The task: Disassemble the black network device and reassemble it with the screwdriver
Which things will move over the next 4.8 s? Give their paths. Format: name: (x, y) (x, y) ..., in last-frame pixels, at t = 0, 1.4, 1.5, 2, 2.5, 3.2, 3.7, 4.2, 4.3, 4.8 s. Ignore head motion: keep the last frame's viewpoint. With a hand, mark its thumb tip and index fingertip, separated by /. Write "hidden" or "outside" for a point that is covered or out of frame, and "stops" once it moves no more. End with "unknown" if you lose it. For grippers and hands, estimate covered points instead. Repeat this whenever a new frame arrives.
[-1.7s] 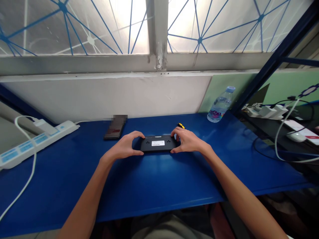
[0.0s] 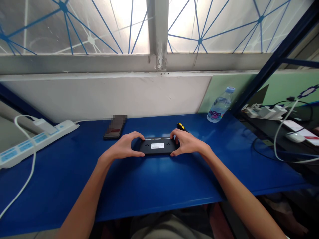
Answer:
left hand: (145, 154)/(145, 142) (154, 156)/(156, 140) (154, 156)/(156, 140) (154, 157)/(156, 141) (154, 156)/(154, 138) (155, 156)/(155, 140) stops
right hand: (172, 156)/(172, 141) (172, 155)/(171, 141) (172, 155)/(170, 141) (171, 157)/(171, 141) (166, 158)/(166, 140) (163, 156)/(166, 139) stops

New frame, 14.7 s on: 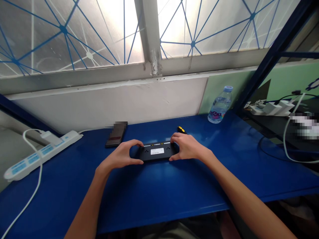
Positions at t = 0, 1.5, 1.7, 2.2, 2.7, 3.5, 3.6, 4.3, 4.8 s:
yellow and black screwdriver: (184, 133) (184, 133) (184, 133) (184, 133) (185, 135) (189, 125) (189, 124) (184, 123) (173, 128)
small black screw: hidden hidden hidden hidden hidden (179, 139) (179, 139) (178, 138) (164, 143)
left hand: (144, 161)/(144, 147) (146, 164)/(150, 142) (149, 163)/(152, 143) (146, 165)/(150, 146) (164, 166)/(161, 145) (164, 162)/(161, 143) (165, 160)/(162, 141) (166, 148)/(166, 141) (163, 146)/(163, 146)
right hand: (170, 161)/(173, 146) (171, 161)/(170, 145) (171, 161)/(168, 144) (166, 166)/(167, 148) (174, 133)/(179, 128) (188, 118)/(192, 124) (188, 118)/(191, 124) (185, 120)/(188, 123) (179, 121)/(180, 127)

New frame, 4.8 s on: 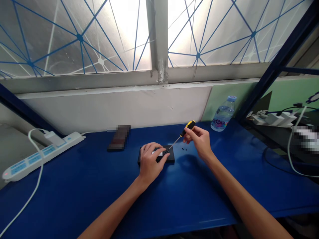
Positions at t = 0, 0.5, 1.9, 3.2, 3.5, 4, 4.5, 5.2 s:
yellow and black screwdriver: (182, 134) (182, 134) (181, 134) (181, 137) (181, 137) (188, 132) (189, 129) (186, 131)
small black screw: (168, 149) (166, 150) (164, 150) (166, 151) (166, 152) (172, 145) (172, 138) (169, 139)
left hand: (167, 152)/(167, 152) (167, 150)/(166, 153) (164, 150)/(165, 151) (165, 151)/(168, 153) (167, 153)/(168, 149) (169, 162)/(168, 145) (164, 157)/(162, 140) (164, 156)/(163, 141)
right hand: (185, 128)/(185, 134) (184, 129)/(184, 133) (183, 131)/(182, 134) (181, 136)/(183, 127) (182, 136)/(184, 122) (190, 129)/(193, 121) (191, 126)/(198, 121) (189, 128)/(195, 124)

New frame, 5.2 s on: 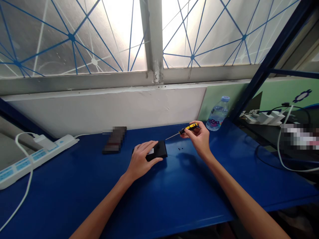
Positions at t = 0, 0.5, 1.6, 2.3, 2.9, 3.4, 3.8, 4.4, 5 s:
black network device: (150, 152) (150, 153) (150, 158) stops
yellow and black screwdriver: (182, 131) (183, 136) (182, 141) stops
small black screw: (165, 140) (166, 142) (166, 148) (166, 148) (166, 148) (166, 148) hidden hidden hidden
left hand: (161, 157)/(159, 142) (161, 159)/(160, 144) (162, 165)/(162, 149) stops
right hand: (184, 129)/(190, 124) (184, 128)/(187, 126) (187, 135)/(190, 139) (185, 137)/(192, 144) (184, 138)/(189, 145) (184, 140)/(192, 147) (184, 143)/(189, 146) stops

